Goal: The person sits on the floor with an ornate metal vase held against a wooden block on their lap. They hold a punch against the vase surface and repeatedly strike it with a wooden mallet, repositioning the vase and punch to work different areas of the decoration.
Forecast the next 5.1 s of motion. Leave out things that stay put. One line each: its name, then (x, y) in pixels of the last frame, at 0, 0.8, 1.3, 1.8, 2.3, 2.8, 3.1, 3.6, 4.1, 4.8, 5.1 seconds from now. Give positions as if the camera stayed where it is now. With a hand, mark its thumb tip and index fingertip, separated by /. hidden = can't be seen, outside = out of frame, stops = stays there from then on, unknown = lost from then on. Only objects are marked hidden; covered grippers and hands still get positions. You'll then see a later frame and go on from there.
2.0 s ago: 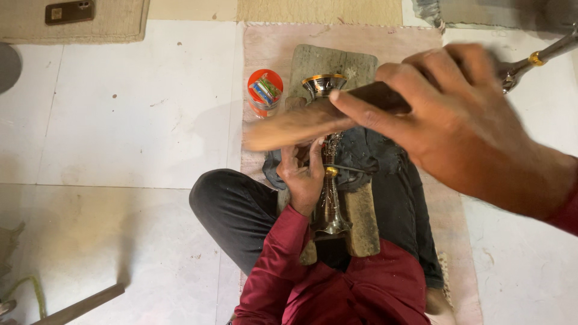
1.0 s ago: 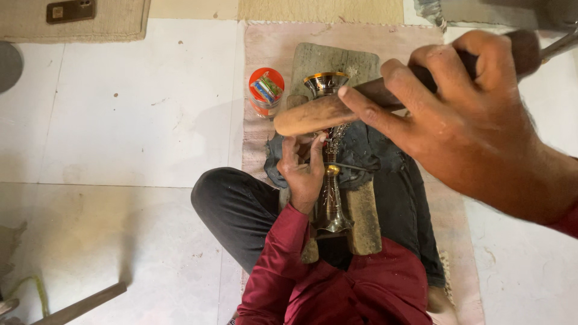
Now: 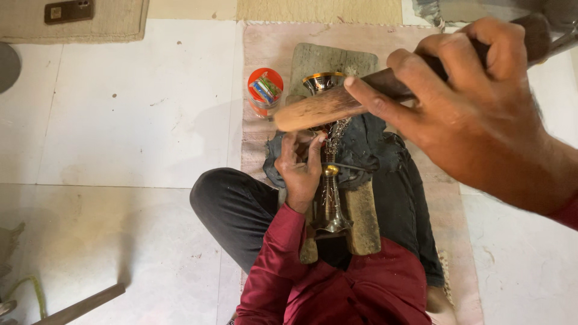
wooden mallet stick: (402, 79) (390, 88) (404, 82) (402, 81) (381, 85) (374, 89) (383, 97) (387, 138) (388, 150) (410, 160) (440, 169)
wood-handled punch: (307, 136) (306, 137) (306, 136) (306, 136) (305, 135) (304, 133) (284, 129) (337, 126) (359, 137) (358, 141) (362, 141)
left hand: (320, 138)/(305, 128) (320, 137)/(309, 130) (321, 135)/(309, 128) (319, 135)/(308, 125) (319, 136)/(307, 128) (320, 137)/(304, 119) (300, 133)/(286, 126) (341, 133)/(356, 114) (333, 133)/(370, 131) (340, 143)/(369, 135) (334, 141)/(367, 136)
right hand: (392, 96)/(356, 75) (416, 105)/(363, 83) (413, 98)/(366, 77) (416, 99)/(364, 78) (420, 106)/(362, 74) (408, 117)/(357, 71) (429, 116)/(406, 85) (401, 170)/(404, 137) (402, 178)/(407, 147) (412, 180)/(427, 161) (423, 183)/(453, 163)

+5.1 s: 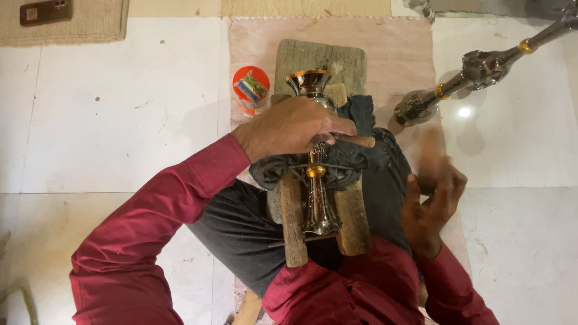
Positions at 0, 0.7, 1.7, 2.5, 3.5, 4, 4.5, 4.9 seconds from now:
wooden mallet stick: (431, 164) (410, 157) (436, 158) (408, 145) (408, 128) (423, 124) (432, 129) (412, 128)
wood-handled punch: (350, 139) (346, 132) (351, 130) (346, 129) (346, 120) (350, 116) (344, 121) (343, 117)
left hand: (323, 139)/(356, 133) (332, 131)/(353, 120) (327, 134)/(359, 122) (335, 134)/(353, 122) (338, 128)/(360, 111) (332, 126)/(354, 108) (331, 130)/(351, 111) (331, 129)/(346, 107)
right hand: (414, 178)/(443, 158) (407, 180)/(425, 153) (415, 165)/(450, 145) (420, 177)/(427, 150) (425, 157)/(430, 131) (435, 153)/(447, 121) (433, 145)/(454, 122) (430, 155)/(428, 126)

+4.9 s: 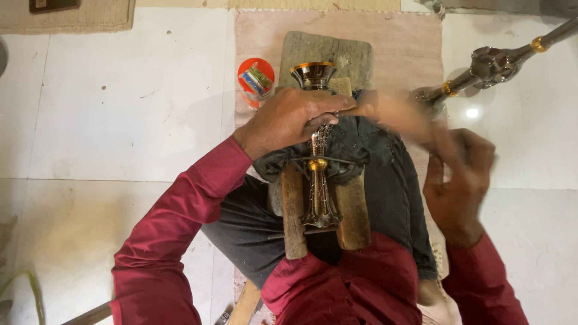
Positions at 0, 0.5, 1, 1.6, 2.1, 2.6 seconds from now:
wooden mallet stick: (417, 125) (383, 127) (457, 95) (433, 81) (431, 87) (396, 97)
wood-handled punch: (348, 112) (347, 97) (349, 99) (346, 94) (342, 105) (334, 85)
left hand: (335, 123)/(351, 102) (336, 113)/(356, 84) (334, 112)/(362, 92) (341, 110)/(353, 78) (331, 115)/(340, 94) (331, 100)/(343, 72)
right hand: (434, 153)/(434, 122) (403, 158)/(399, 124) (441, 129)/(460, 101) (452, 116)/(462, 72) (448, 117)/(454, 84) (426, 123)/(413, 88)

